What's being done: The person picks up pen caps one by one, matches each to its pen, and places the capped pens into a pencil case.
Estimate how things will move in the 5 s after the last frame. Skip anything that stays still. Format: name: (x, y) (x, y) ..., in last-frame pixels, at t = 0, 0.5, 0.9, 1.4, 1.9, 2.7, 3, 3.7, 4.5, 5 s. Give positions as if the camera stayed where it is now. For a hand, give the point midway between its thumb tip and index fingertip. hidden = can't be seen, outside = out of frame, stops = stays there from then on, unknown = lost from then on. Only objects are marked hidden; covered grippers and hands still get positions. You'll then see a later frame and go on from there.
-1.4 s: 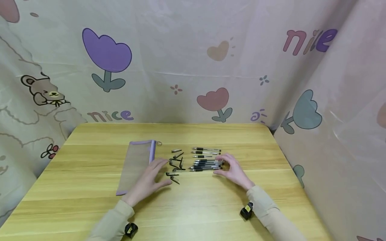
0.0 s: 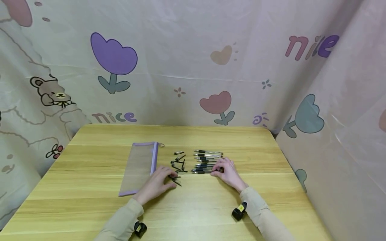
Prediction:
pen cap with black clip: (177, 183) (177, 183) (177, 183) (177, 182) (178, 182) (183, 179) stops
left hand: (173, 183) (173, 184) (174, 184) (174, 183) (174, 184) (180, 181) stops

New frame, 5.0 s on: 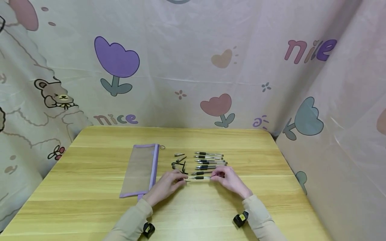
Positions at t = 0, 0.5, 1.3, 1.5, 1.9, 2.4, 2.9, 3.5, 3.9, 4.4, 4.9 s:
clear pen with black grip: (207, 177) (203, 180) (201, 185) (201, 186) (201, 185) (201, 185) stops
pen cap with black clip: (186, 180) (188, 181) (187, 187) (187, 186) (187, 186) (186, 186) (184, 186) stops
left hand: (183, 182) (185, 184) (185, 191) (185, 190) (185, 190) (184, 189) (182, 190) (181, 190) (181, 190) (176, 183) (172, 176)
right hand: (207, 181) (204, 183) (201, 188) (201, 188) (200, 189) (200, 189) (203, 189) (207, 191) (207, 192) (212, 178) (213, 172)

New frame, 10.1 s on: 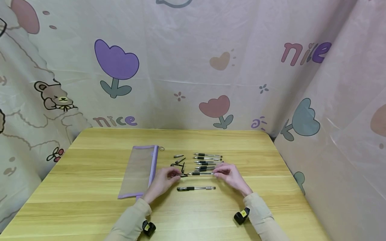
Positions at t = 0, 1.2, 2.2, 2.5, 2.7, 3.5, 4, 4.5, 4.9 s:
clear pen with black grip: (203, 173) (202, 175) (199, 177) (198, 177) (197, 178) (196, 177) (196, 178) (197, 181) (197, 182)
right hand: (210, 176) (208, 177) (204, 179) (204, 179) (203, 180) (203, 179) (205, 180) (207, 185) (207, 186)

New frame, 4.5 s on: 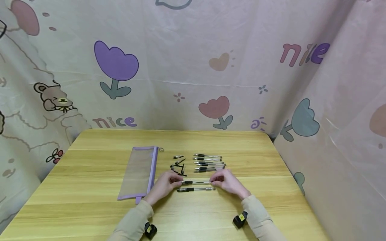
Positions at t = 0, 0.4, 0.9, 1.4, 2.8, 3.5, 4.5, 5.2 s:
left hand: (178, 184) (178, 186) (178, 186) (178, 185) (175, 180) (174, 180) (175, 180) (174, 176)
right hand: (207, 186) (207, 187) (207, 187) (207, 187) (210, 173) stops

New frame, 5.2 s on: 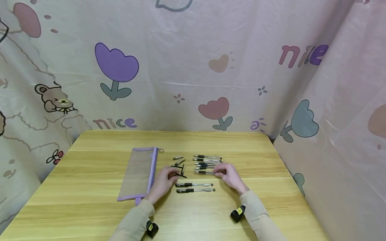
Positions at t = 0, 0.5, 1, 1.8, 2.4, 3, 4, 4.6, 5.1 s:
clear pen with black grip: (209, 173) (209, 173) (210, 174) (209, 173) (207, 173) (205, 173) (204, 173) (202, 173) (199, 174)
right hand: (210, 175) (210, 176) (211, 177) (210, 176) (209, 175) (207, 175) (205, 176) (203, 176) (202, 177)

